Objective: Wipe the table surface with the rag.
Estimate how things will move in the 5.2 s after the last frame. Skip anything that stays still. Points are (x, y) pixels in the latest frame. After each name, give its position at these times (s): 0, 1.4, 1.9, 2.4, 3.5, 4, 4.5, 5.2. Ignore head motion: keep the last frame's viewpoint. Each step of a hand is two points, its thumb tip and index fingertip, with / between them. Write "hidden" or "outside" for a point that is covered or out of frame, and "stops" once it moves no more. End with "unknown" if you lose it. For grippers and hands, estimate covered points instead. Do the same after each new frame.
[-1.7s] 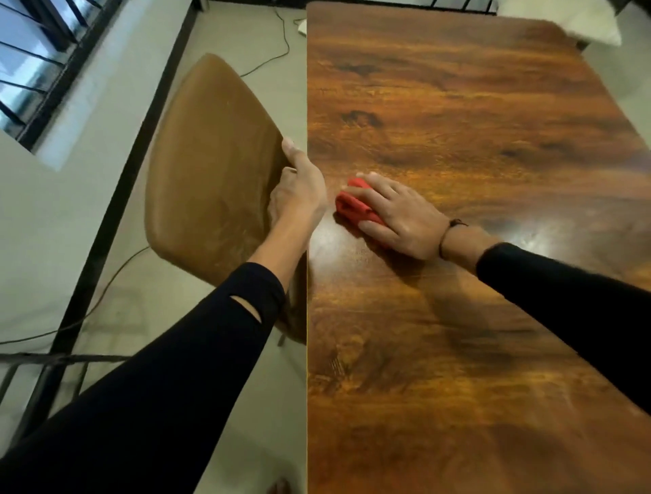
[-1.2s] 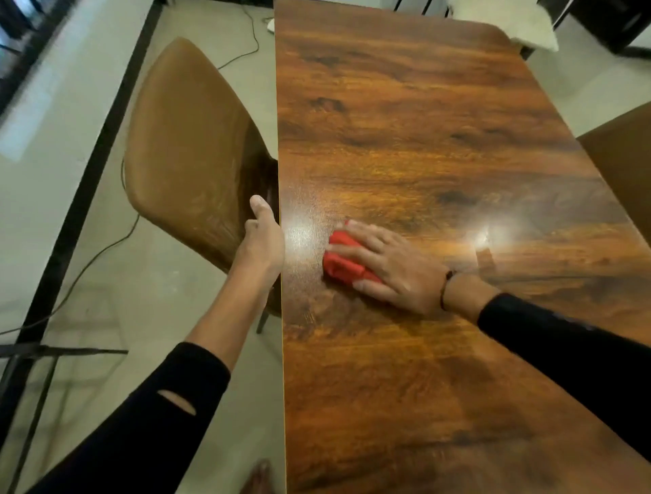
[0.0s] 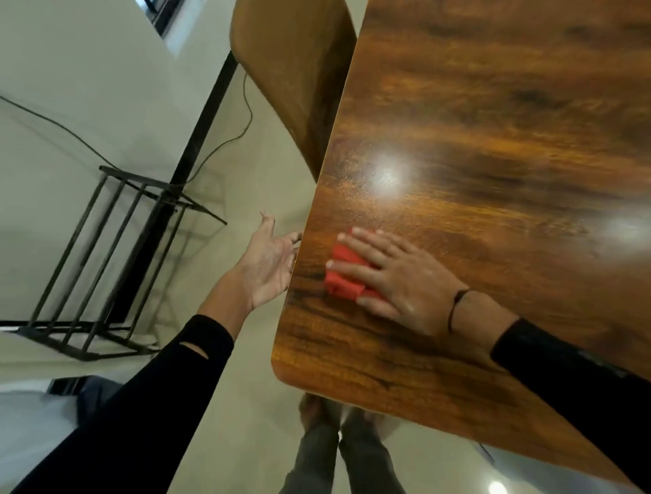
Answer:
red rag: (351, 272) (394, 320) (480, 250) (547, 209) (615, 110) outside outside outside
left hand: (265, 205)/(318, 236) (312, 292)/(312, 291) (419, 271)/(419, 261) (448, 242)/(447, 235) (514, 143)/(513, 137) (562, 126)/(558, 123) (601, 136)/(605, 121) (631, 170)/(631, 157)
right hand: (352, 292)/(330, 255) (390, 347)/(380, 298) (473, 270)/(475, 227) (534, 225)/(542, 186) (603, 123)/(615, 88) (650, 151)/(650, 116) outside outside

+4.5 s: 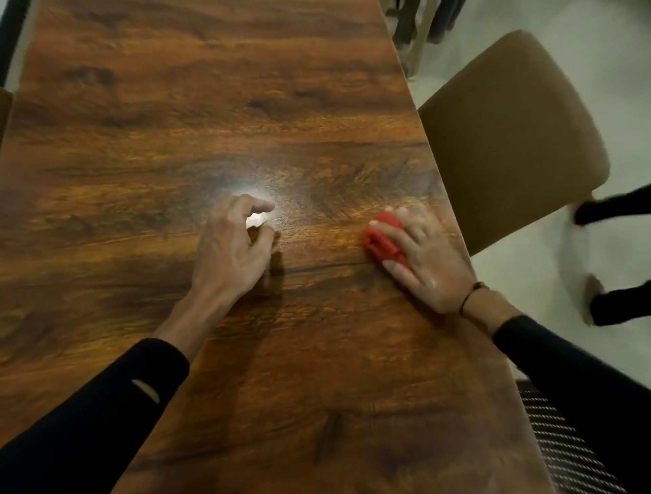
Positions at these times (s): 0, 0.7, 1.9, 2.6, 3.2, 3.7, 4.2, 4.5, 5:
red rag: (387, 239) (426, 245) (428, 187) (468, 317) outside outside outside (414, 362) (331, 340)
left hand: (267, 224)/(269, 206) (304, 250)/(304, 235) (374, 253)/(372, 224) (386, 304)/(387, 278) (374, 355)/(375, 326) (368, 383)/(368, 350) (329, 400)/(332, 368) (321, 404)/(324, 370) (243, 415)/(250, 403)
right hand: (382, 260)/(372, 220) (418, 258)/(422, 221) (417, 199)/(430, 172) (455, 332)/(469, 295) outside/(476, 465) outside outside (388, 373)/(423, 337) (330, 370)/(317, 319)

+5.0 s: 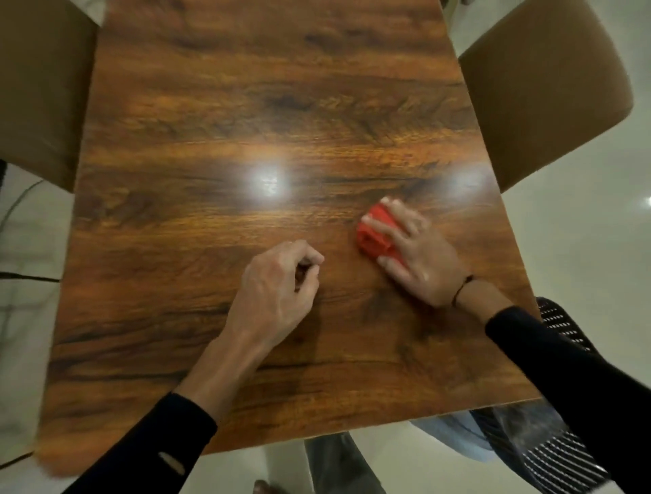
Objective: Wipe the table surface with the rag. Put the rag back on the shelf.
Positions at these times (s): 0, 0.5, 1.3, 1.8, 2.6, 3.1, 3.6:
red rag: (379, 232) (304, 283) (129, 483) outside outside outside outside
left hand: (315, 268)/(321, 259) (233, 279)/(232, 296) (32, 475)/(67, 432) outside outside outside outside
right hand: (377, 258)/(369, 215) (304, 312)/(291, 265) (107, 455)/(128, 416) outside outside outside outside

